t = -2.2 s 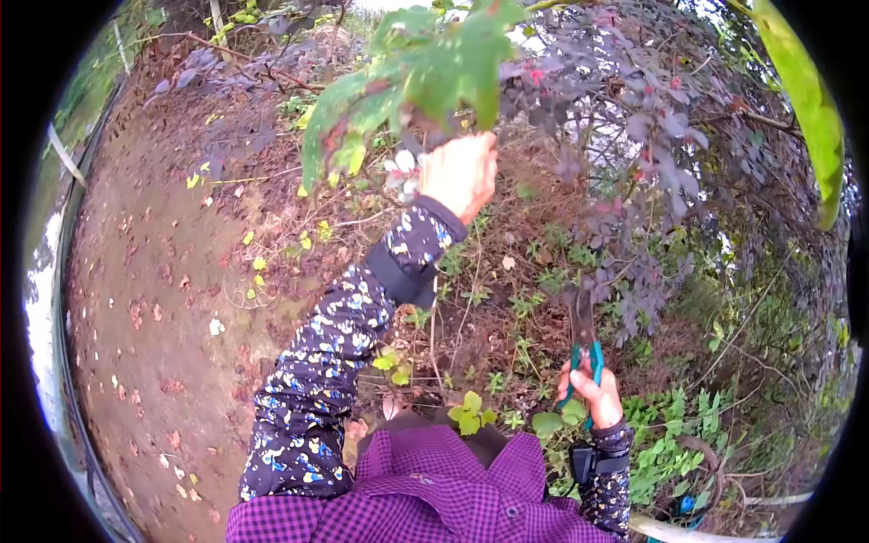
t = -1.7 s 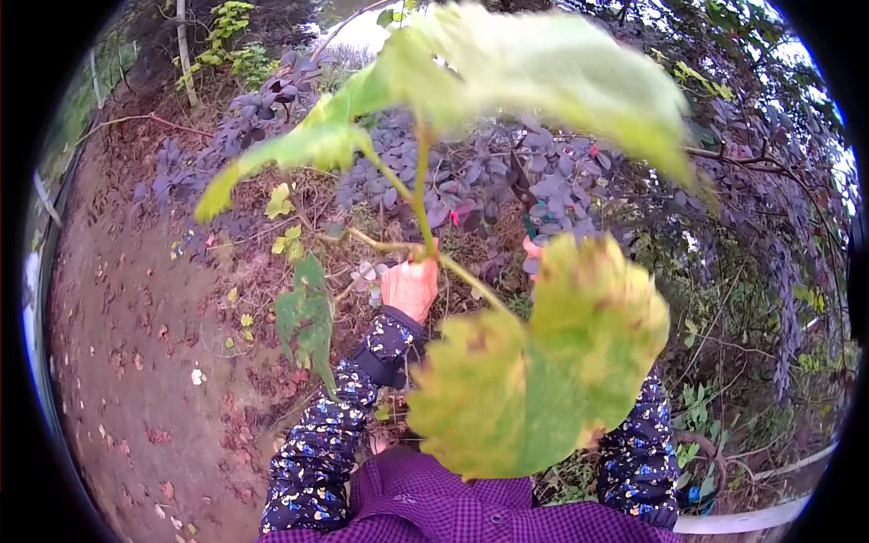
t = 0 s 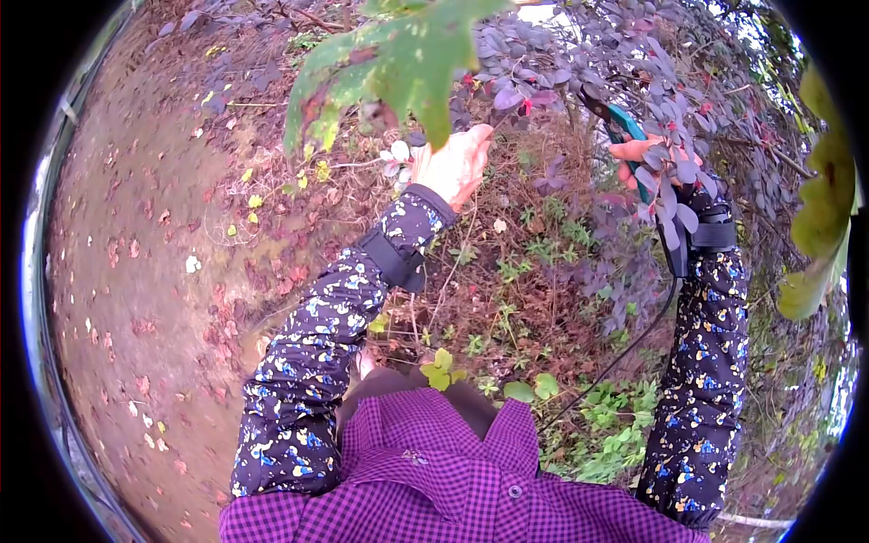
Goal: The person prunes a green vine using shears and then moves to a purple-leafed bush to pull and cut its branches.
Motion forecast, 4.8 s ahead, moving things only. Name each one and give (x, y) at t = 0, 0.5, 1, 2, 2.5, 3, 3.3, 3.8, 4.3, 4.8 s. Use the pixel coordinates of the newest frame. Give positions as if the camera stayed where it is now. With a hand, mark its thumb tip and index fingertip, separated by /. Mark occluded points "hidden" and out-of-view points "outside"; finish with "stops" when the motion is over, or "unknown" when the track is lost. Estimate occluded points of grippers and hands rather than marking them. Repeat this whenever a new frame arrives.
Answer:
teal-handled pruning shears: (618, 125) (628, 137) (608, 132) (609, 133) (525, 282) (517, 389) (513, 415) (464, 444) (476, 448) (476, 447)
purple-leafed twig with red flowers: (513, 106) hidden hidden hidden (344, 239) (462, 267) (551, 289) (512, 317) (598, 282) hidden
left hand: (487, 142)/(488, 130) (503, 155)/(501, 151) (504, 161)/(505, 149) (474, 154)/(479, 140) (345, 272)/(347, 264) (382, 282)/(385, 267) (504, 327)/(508, 315) (479, 348)/(481, 333) (566, 283)/(572, 263) (455, 385)/(462, 372)
right hand: (656, 138)/(629, 147) (612, 129)/(623, 142) (605, 125)/(602, 146) (630, 120)/(622, 141) (513, 300)/(517, 308) (504, 395)/(507, 414) (501, 416)/(498, 432) (449, 444)/(456, 437) (457, 456)/(461, 448) (464, 453)/(464, 453)

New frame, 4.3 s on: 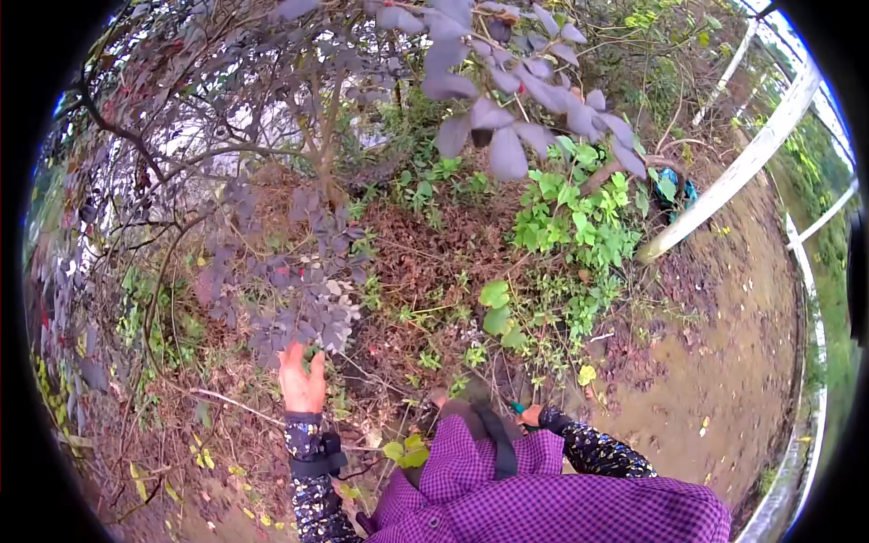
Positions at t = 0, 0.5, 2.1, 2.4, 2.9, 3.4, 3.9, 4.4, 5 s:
teal-handled pruning shears: (517, 407) (516, 406) hidden (581, 372) (565, 364) (556, 356) (547, 347) (492, 338) (478, 348)
small purple-leafed sprig: hidden hidden (549, 103) (549, 103) (549, 103) (580, 96) (449, 275) (419, 368) (415, 388)
left hand: (318, 355)/(302, 341) (388, 479)/(382, 466) unknown

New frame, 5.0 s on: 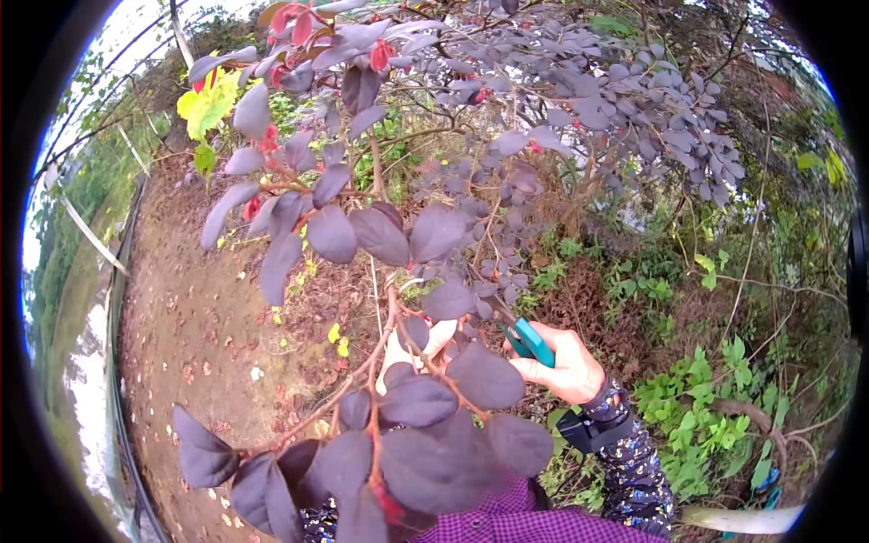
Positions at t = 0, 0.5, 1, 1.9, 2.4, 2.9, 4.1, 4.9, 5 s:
teal-handled pruning shears: (521, 333) (521, 326) (519, 335) (555, 443) (595, 402) (574, 363) (633, 310) (613, 282) (610, 271)
small purple-leafed sprig: (468, 305) (469, 300) (466, 299) (543, 353) hidden hidden hidden hidden hidden
dense purple-leafed branch: hidden hidden hidden hidden hidden hidden (694, 75) (593, 266) (592, 268)
left hand: (452, 315)/(459, 317) (447, 319)/(454, 322) (460, 321)/(464, 324) (536, 385)/(536, 361) (538, 463)/(541, 427) (537, 430)/(539, 399) (669, 35)/(697, 73) (584, 260)/(585, 263) (583, 258)/(586, 261)
right hand: (510, 361)/(512, 343) (509, 353)/(516, 343) (510, 360)/(520, 367) (545, 450)/(543, 461) (579, 410)/(572, 415) (554, 369)/(555, 367) (629, 321)/(620, 325) (619, 306)/(605, 294) (615, 297)/(599, 283)

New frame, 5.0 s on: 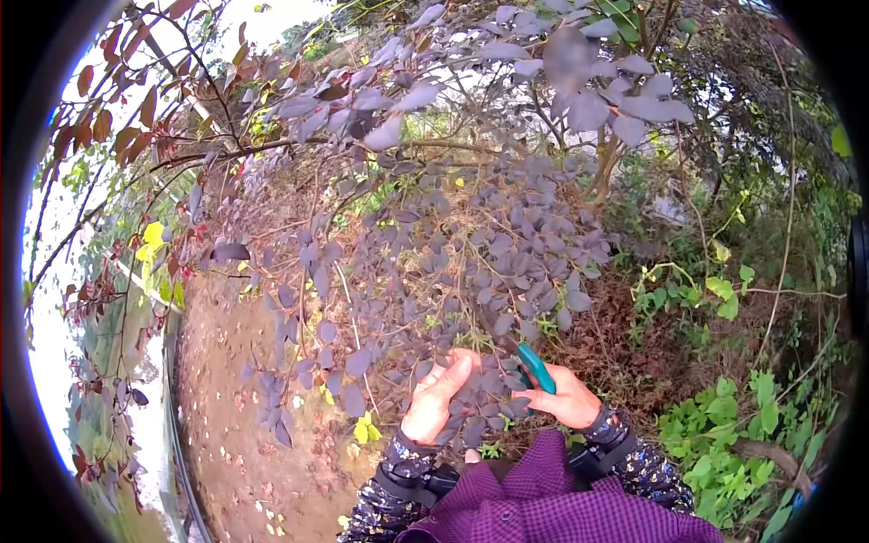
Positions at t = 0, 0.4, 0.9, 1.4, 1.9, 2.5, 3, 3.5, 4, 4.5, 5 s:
teal-handled pruning shears: (527, 357) (515, 331) (514, 323) (506, 326) (560, 370) (586, 378) (594, 379) (600, 394) (611, 420) (603, 435) (600, 392)
dense purple-leafed branch: (479, 367) (486, 374) (488, 370) (484, 381) (526, 389) hidden hidden hidden hidden hidden hidden
long branch with reddish-purple leaves: hidden hidden hidden hidden hidden hidden hidden hidden hidden (639, 159) (611, 218)
left hand: (462, 360)/(476, 357) (472, 365)/(485, 365) (474, 359)/(486, 364) (473, 366)/(483, 373) (528, 384)/(530, 385) (576, 290)/(582, 275) (675, 159)/(681, 154) unknown
right hand: (523, 393)/(513, 371) (509, 359)/(502, 341) (503, 343)/(504, 336) (501, 353)/(501, 352) (550, 388)/(559, 392) (573, 394)/(577, 398) (580, 394)/(585, 402) (586, 408)/(588, 417) (592, 434)/(593, 437) (583, 446)/(588, 452) (574, 412)/(579, 399)

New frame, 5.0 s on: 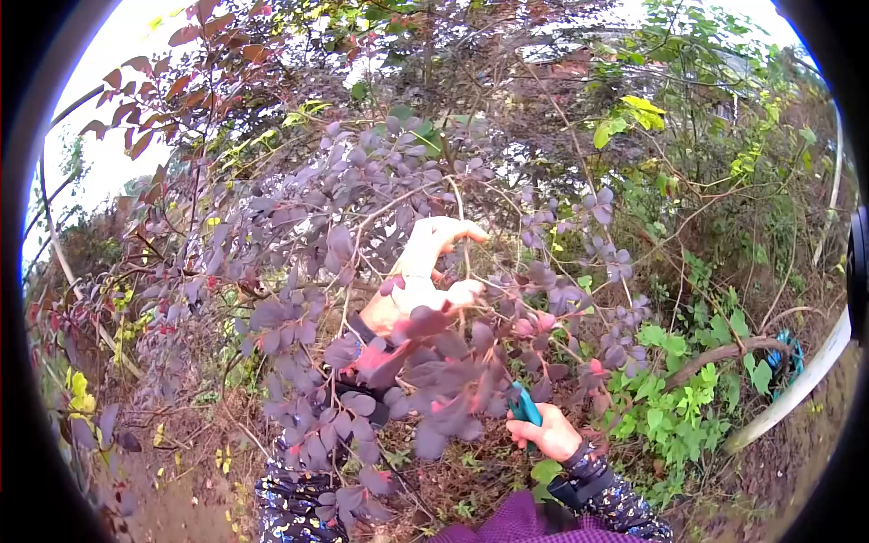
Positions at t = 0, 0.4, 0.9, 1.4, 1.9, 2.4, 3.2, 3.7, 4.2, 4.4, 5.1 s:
teal-handled pruning shears: (520, 399) (535, 353) (527, 369) (518, 378) (517, 349) (535, 329) (516, 433) (530, 424) (496, 449) (486, 458) (490, 471)
long branch with reddish-purple leaves: (466, 278) (469, 287) (459, 312) (451, 296) (433, 296) (438, 296) hidden hidden hidden hidden hidden
left hand: (461, 258)/(464, 241) (483, 310)/(494, 301) (465, 339)/(484, 338) (435, 335)/(460, 342) (428, 331)/(446, 332) (415, 320)/(431, 332) (459, 443)/(457, 427) (465, 451)/(468, 442) (435, 502)/(434, 495) (411, 498)/(402, 489) (333, 449)/(338, 442)
right hand: (512, 421)/(510, 414) (529, 395)/(525, 375) (516, 403)/(513, 388) (507, 408)/(500, 383) (501, 373)/(499, 340) (522, 361)/(516, 351) (510, 451)/(518, 450) (524, 444)/(528, 442) (502, 465)/(505, 459) (492, 473)/(498, 466) (493, 489)/(504, 479)

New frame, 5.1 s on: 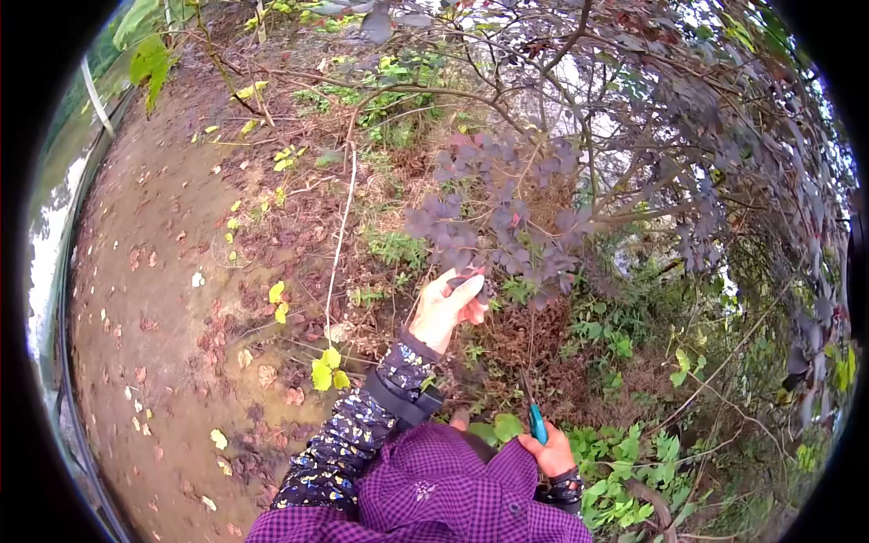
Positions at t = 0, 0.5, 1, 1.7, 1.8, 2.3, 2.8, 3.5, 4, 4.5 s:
teal-handled pruning shears: (535, 415) (542, 316) (527, 284) (521, 325) (522, 333) (506, 334) (513, 273) (517, 267) (485, 352) (544, 408)
short purple-leafed twig: (478, 258) (488, 258) (482, 257) (473, 314) (474, 323) hidden hidden hidden hidden hidden
thin purple-leafed twig: (437, 220) (437, 220) (437, 220) (437, 220) (437, 220) (443, 215) (457, 219) (464, 225) hidden hidden
left hand: (476, 278)/(482, 272) (474, 283)/(479, 280) (467, 285)/(471, 285) (462, 329)/(464, 329) (461, 335)/(463, 327) (460, 247)/(449, 222) (465, 251)/(465, 252) (458, 251)/(457, 249) (432, 314)/(430, 320) (506, 359)/(506, 357)
right hand: (523, 433)/(533, 431) (524, 342)/(529, 335) (514, 308)/(515, 308) (510, 341)/(510, 344) (510, 351)/(511, 354) (495, 354)/(499, 353) (497, 292)/(501, 292) (500, 283)/(501, 287) (484, 378)/(492, 375) (538, 421)/(540, 428)

